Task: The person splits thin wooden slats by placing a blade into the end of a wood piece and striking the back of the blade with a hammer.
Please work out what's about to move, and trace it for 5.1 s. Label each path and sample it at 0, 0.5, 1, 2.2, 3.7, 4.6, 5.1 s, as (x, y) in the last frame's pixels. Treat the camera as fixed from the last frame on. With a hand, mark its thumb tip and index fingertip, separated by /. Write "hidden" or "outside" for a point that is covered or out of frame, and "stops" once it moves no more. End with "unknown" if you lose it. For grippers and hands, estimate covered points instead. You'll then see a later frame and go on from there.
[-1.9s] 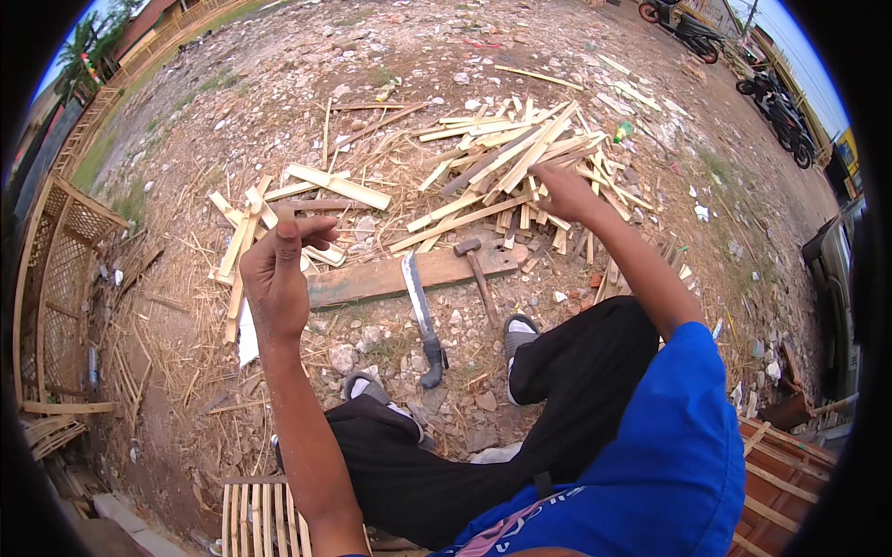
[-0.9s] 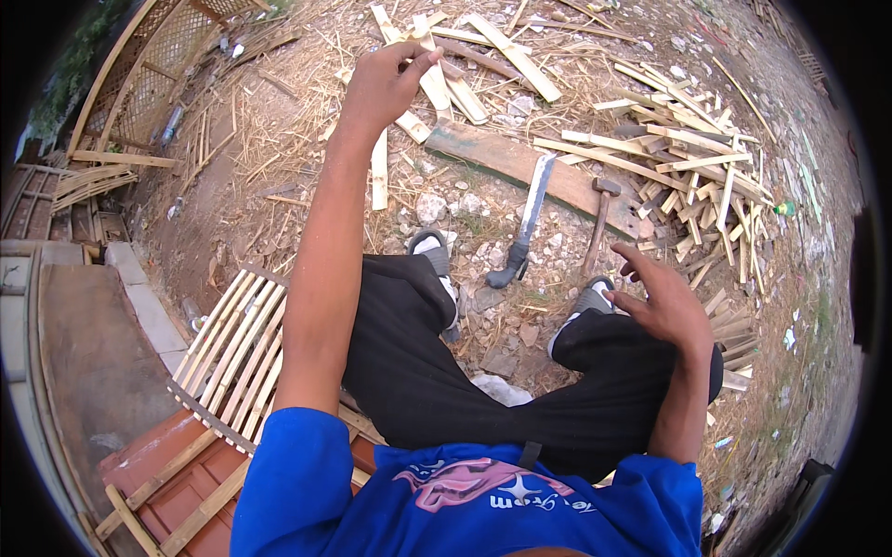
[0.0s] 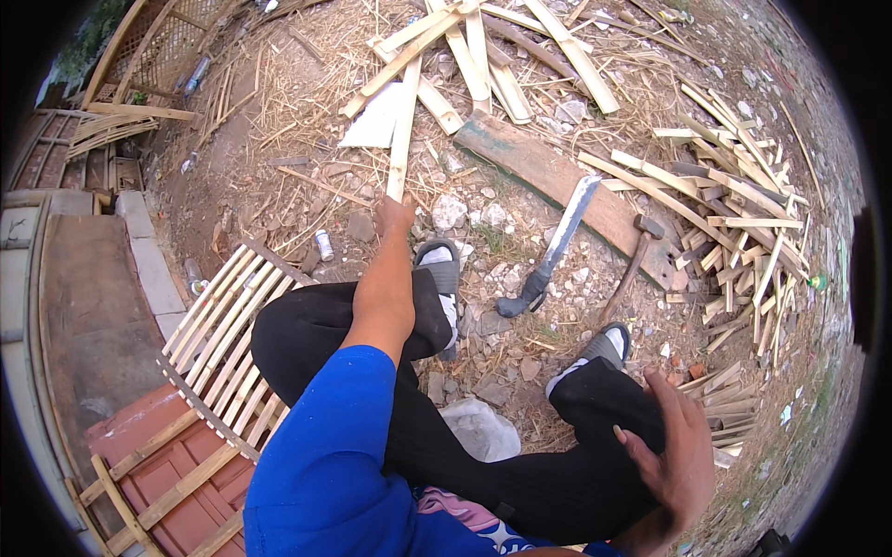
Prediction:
machete with black wrapped handle: (557, 248) (557, 248) (557, 248) (557, 248) (557, 248) (564, 241) (703, 149)
wide brown-backed bamboo piece: (460, 53) (460, 53) (477, 53) (508, 122) (568, 197) (556, 166) (537, 179)
left hand: (411, 202)/(391, 203) (422, 143)/(413, 130) (486, 98)/(464, 91) outside (559, 115)/(555, 79) (559, 115)/(551, 87) (563, 111)/(548, 87)
right hand: (626, 437)/(654, 373) (640, 424)/(662, 361) (651, 413)/(667, 352) (651, 409)/(683, 352) (555, 319)/(573, 315) (535, 270)/(535, 273) (676, 200)/(690, 200)

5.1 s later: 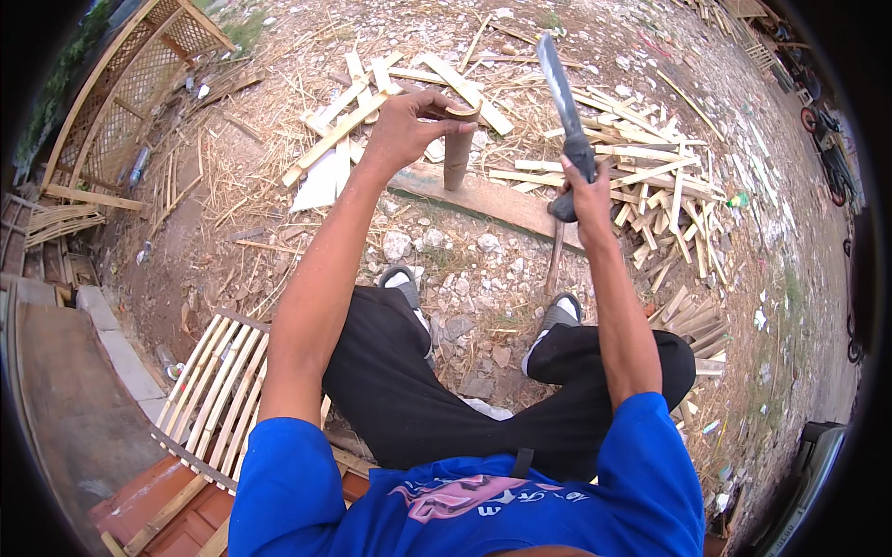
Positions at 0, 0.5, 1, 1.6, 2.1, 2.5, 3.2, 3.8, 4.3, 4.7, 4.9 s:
machete with black wrapped handle: (573, 128) (514, 153) (515, 158) (511, 163) (529, 156) (531, 158) (566, 143) (552, 156) (542, 162) stops
wide brown-backed bamboo piece: (459, 149) (467, 152) (471, 153) (470, 156) (489, 142) (483, 148) (501, 138) (509, 158) stops
left hand: (467, 128)/(455, 117) (477, 130)/(466, 117) (476, 132)/(467, 116) (476, 143)/(468, 128) (491, 131)/(480, 111) (483, 148)/(478, 136) (504, 138)/(499, 130) (517, 163)/(504, 129) (515, 156)/(509, 145) (517, 159)/(514, 151) (521, 157)/(516, 149)
right hand: (561, 166)/(575, 166) (521, 227)/(547, 192) (514, 228)/(540, 194) (516, 232)/(533, 196) (522, 224)/(539, 192) (525, 221)/(541, 197) (545, 210)/(565, 186) (538, 216)/(551, 198) (527, 224)/(535, 210) (536, 234)/(539, 224) (534, 227)/(540, 211)

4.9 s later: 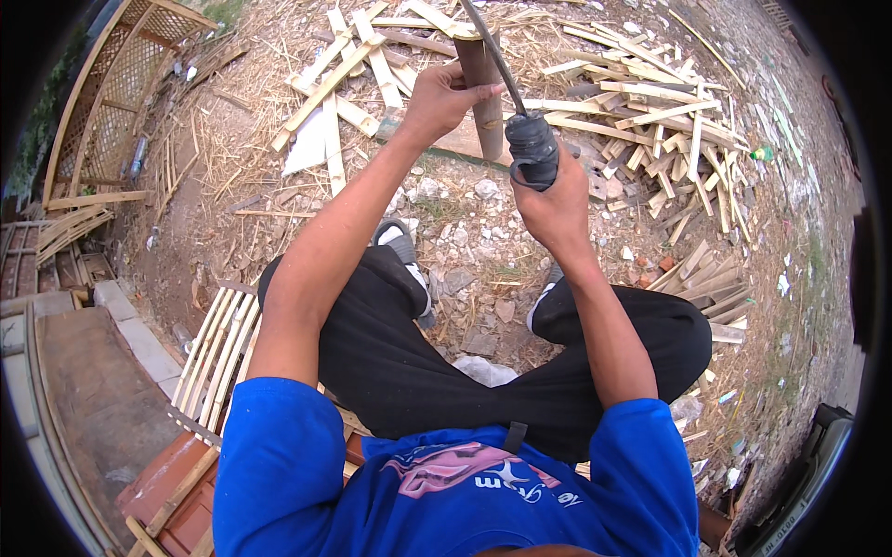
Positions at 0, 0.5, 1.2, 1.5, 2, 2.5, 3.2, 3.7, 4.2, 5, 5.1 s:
machete with black wrapped handle: (514, 95) (535, 90) (513, 115) (518, 120) (515, 119) (448, 87) (395, 70) (440, 68) (461, 71) (482, 80) (476, 77)
hammer with wooden handle: (570, 155) (570, 155) (570, 155) (570, 155) (570, 155) (570, 155) (561, 189) (575, 172) outside (619, 53) (619, 55)
wide brown-backed bamboo piece: (484, 97) (497, 75) (481, 101) (481, 101) (483, 97) (477, 80) (454, 68) (472, 59) (480, 51) (491, 59) (485, 54)
left hand: (499, 91)/(495, 83) (511, 76)/(504, 60) (500, 101)/(495, 82) (489, 106)/(494, 89) (499, 103)/(496, 85) (447, 112)/(459, 124) (415, 107)/(402, 126) (449, 118)/(436, 124) (474, 125)/(455, 139) (486, 143)/(473, 140) (487, 142)/(473, 141)
right hand: (515, 171)/(523, 152) (522, 167)/(534, 140) (514, 181)/(522, 162) (523, 191)/(531, 177) (511, 186)/(520, 166) (414, 197)/(448, 145) (552, 228)/(577, 226) (561, 199)/(572, 204) (641, 32)/(663, 64) (668, 108)/(666, 103) (667, 120)/(662, 108)

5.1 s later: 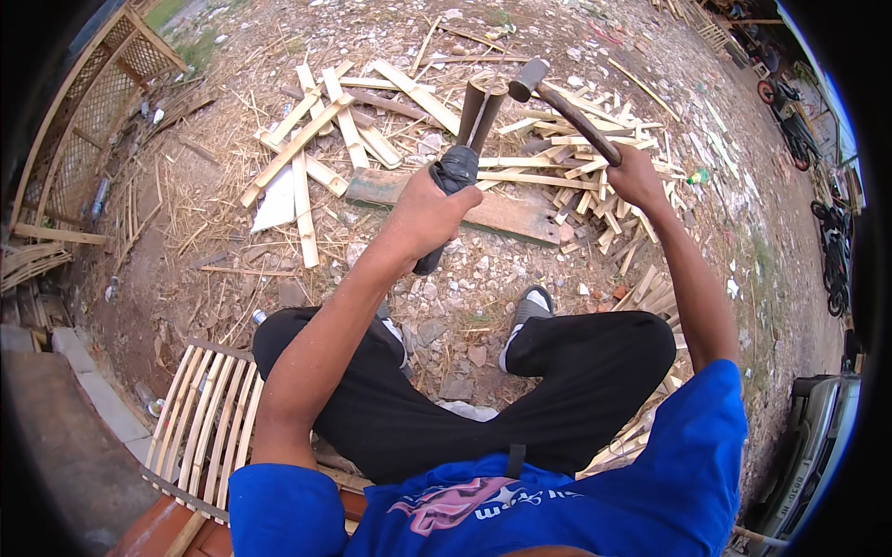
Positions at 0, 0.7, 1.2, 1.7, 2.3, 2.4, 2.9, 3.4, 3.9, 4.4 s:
machete with black wrapped handle: (468, 143) (452, 143) (471, 155) (476, 160) (478, 170) (478, 169) (466, 173) (458, 185) (447, 178) (452, 180)
hammer with wooden handle: (573, 116) (561, 144) (593, 99) (718, 55) (578, 120) (569, 134) (605, 106) (572, 121) (645, 62) (542, 136)
wide brown-backed bamboo piece: (477, 124) (467, 130) (487, 129) (491, 134) (495, 137) (496, 135) (483, 135) (473, 146) (464, 136) (469, 138)
left hand: (479, 200)/(463, 200) (458, 204)/(438, 197) (471, 206)/(451, 190) (474, 210)/(454, 195) (475, 219)/(455, 200) (476, 216)/(453, 197) (468, 215)/(444, 195) (461, 225)/(439, 207) (452, 215)/(431, 202) (456, 217)/(436, 203)
right hand: (614, 167)/(609, 157) (586, 198)/(587, 178) (580, 159)/(591, 155) (631, 101)/(637, 113) (580, 185)/(590, 188) (577, 193)/(583, 184) (576, 164)/(583, 170) (570, 187)/(576, 182) (605, 91)/(616, 102) (559, 192)/(558, 178)

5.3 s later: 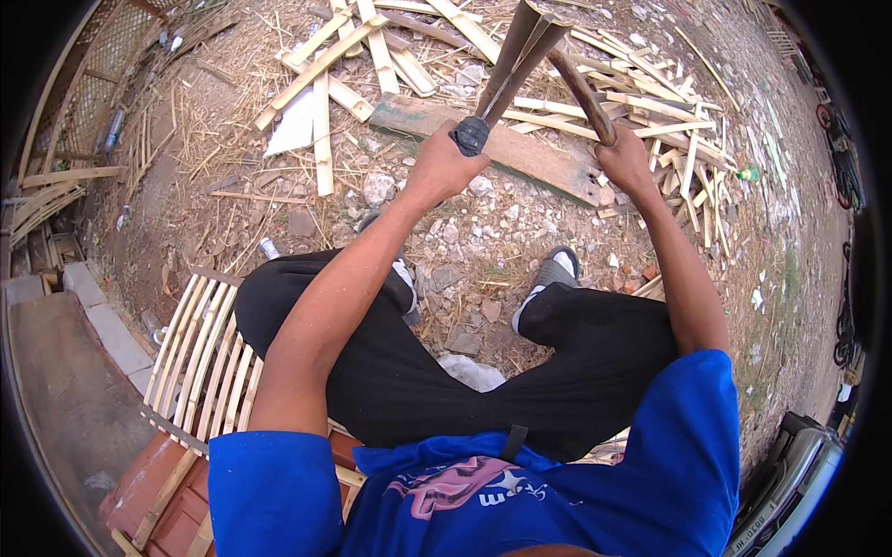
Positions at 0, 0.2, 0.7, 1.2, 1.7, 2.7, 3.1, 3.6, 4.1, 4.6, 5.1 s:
hammer with wooden handle: (580, 91) (583, 79) (675, 38) (565, 101) (586, 67) (575, 101) (663, 87) (582, 67) (668, 38) (575, 104) (634, 32)
right hand: (602, 144)/(602, 133) (601, 136)/(600, 120) (636, 78)/(638, 81) (588, 159)/(585, 143) (592, 118)/(595, 102) (599, 147)/(595, 126) (613, 119)/(615, 121) (592, 127)/(591, 111) (615, 83)/(619, 89) (593, 144)/(588, 125) (607, 83)/(618, 96)

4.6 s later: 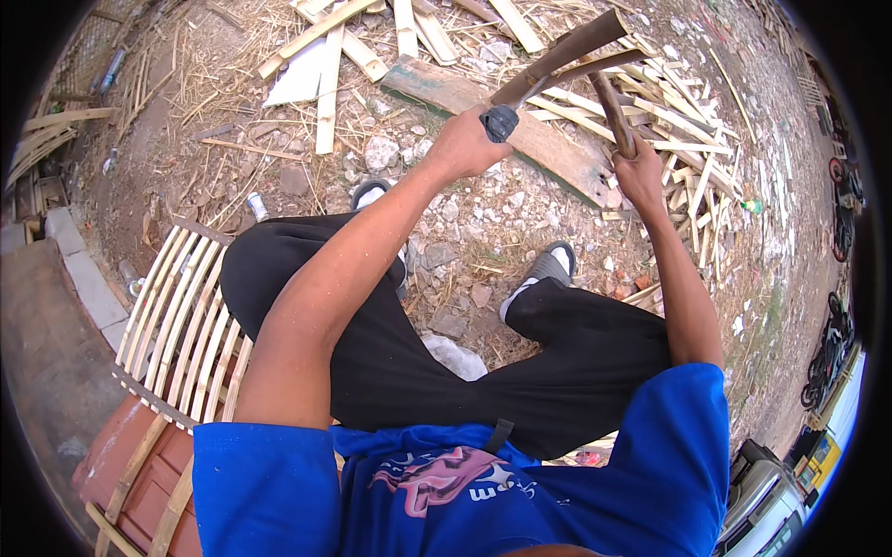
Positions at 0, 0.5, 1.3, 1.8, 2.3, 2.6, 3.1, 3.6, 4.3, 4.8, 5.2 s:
machete with black wrapped handle: (514, 107) (510, 103) (523, 107) (507, 84) (511, 85) (510, 86) (513, 87) (512, 93) (506, 94) (503, 97) (500, 100)
hammer with wooden handle: (612, 109) (694, 58) (604, 99) (674, 75) (608, 98) (694, 72) (652, 77) (696, 69) (606, 99) (616, 93) (580, 144)
left hand: (508, 149)/(491, 125) (505, 145)/(489, 122) (515, 145)/(498, 123) (499, 127)/(484, 110) (500, 127)/(484, 115) (499, 126)/(484, 113) (505, 126)/(489, 112) (503, 130)/(493, 112) (498, 131)/(488, 111) stops
right hand: (621, 152)/(620, 133) (653, 98)/(661, 114) (617, 152)/(617, 136) (655, 129)/(657, 128) (618, 152)/(619, 137) (659, 112)/(659, 111) (644, 130)/(644, 116) (670, 107)/(668, 101) (619, 150)/(620, 138) (612, 146)/(610, 137) (600, 183)/(602, 173)

